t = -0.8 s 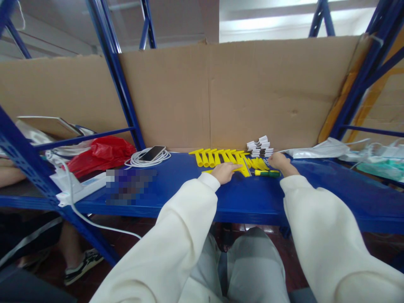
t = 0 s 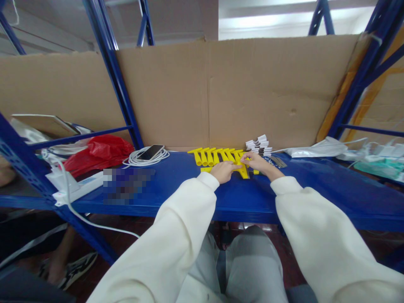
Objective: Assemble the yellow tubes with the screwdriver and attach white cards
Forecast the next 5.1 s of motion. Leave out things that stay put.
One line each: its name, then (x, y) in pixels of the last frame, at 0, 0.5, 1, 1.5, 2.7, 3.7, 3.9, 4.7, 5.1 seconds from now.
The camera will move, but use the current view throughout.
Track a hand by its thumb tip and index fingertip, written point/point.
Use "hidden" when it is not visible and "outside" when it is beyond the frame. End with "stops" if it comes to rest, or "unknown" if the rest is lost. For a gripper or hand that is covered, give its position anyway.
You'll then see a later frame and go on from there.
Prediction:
yellow plastic scraper with tube handle: (237, 169) (237, 169) (237, 169) (233, 164) (233, 161) (221, 164) (220, 169) (220, 174) (220, 175)
left hand: (231, 170)/(241, 167) (231, 170)/(241, 167) (231, 170)/(241, 166) (229, 166)/(238, 160) (231, 164)/(233, 154) (228, 154)/(229, 153) (229, 159)/(227, 158) (231, 166)/(230, 164) (234, 166)/(231, 164)
right hand: (240, 160)/(241, 162) (242, 161)/(239, 163) (240, 159)/(241, 160) (237, 161)/(238, 158) (232, 158)/(237, 158) (276, 161)/(279, 162) unknown

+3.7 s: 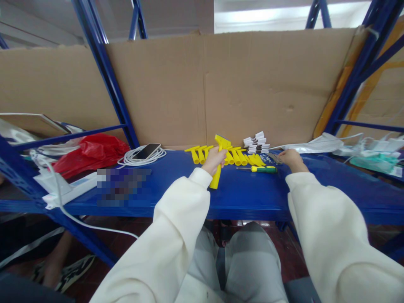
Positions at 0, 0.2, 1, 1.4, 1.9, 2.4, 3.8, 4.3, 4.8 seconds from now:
yellow plastic scraper with tube handle: (219, 162) (218, 167) (218, 172) (218, 173) (218, 172) (220, 171) (215, 170) stops
green and yellow screwdriver: (261, 169) (261, 169) (261, 169) (261, 169) (261, 169) (261, 169) (259, 169) (258, 165) (254, 155)
left hand: (225, 151)/(227, 151) (227, 157)/(224, 155) (229, 164)/(228, 162) (232, 164)/(229, 162) (229, 163)/(227, 161) (231, 162)/(229, 160) (224, 160)/(222, 157) stops

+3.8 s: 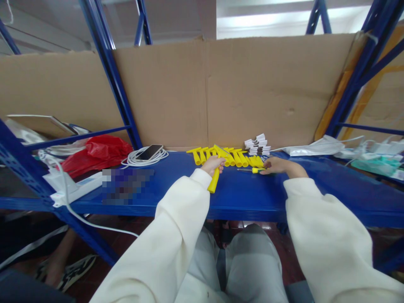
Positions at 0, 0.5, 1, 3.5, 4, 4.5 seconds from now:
green and yellow screwdriver: (259, 170) (257, 166) (254, 157) (250, 152) stops
right hand: (259, 172)/(264, 167) (260, 169)/(259, 166) (256, 161)/(254, 156) (247, 151)/(251, 149) (248, 149)/(251, 149) (247, 151)/(248, 147)

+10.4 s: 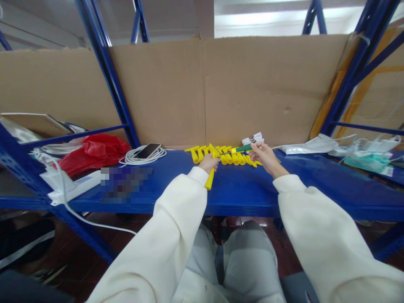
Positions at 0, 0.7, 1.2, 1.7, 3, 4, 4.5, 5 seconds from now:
yellow plastic scraper with tube handle: (212, 170) (213, 170) (213, 170) (213, 170) (213, 170) (214, 166) (224, 159) (226, 162)
green and yellow screwdriver: (241, 149) (241, 150) (240, 148) (241, 152) (244, 150) (234, 168) stops
left hand: (220, 160)/(221, 157) (220, 160)/(221, 158) (220, 160)/(220, 157) (221, 160)/(220, 158) (220, 160)/(221, 158) (224, 161)/(225, 154) (220, 162)/(228, 153) (223, 166)/(230, 159)
right hand: (247, 142)/(252, 147) (248, 141)/(252, 148) (248, 144)/(250, 147) (247, 141)/(253, 151) (250, 138)/(256, 148) (238, 169)/(241, 167) (272, 161)/(267, 159) (268, 162)/(260, 161)

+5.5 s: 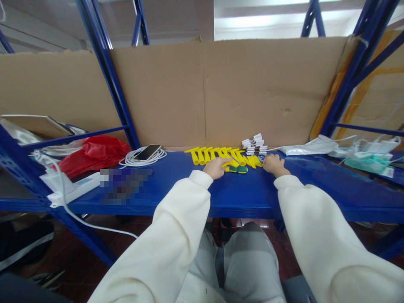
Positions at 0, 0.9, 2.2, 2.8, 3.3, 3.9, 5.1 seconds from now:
left hand: (224, 168)/(231, 160) (222, 166)/(231, 160) (226, 163)/(234, 156) (226, 163)/(234, 156) (226, 162)/(234, 154) (224, 167)/(237, 155) (234, 167)/(229, 148)
right hand: (263, 163)/(262, 161) (237, 159)/(240, 161) (234, 158)/(237, 161) (236, 157)/(237, 160) (236, 154)/(240, 152) (240, 154)/(243, 150) (267, 154)/(273, 158)

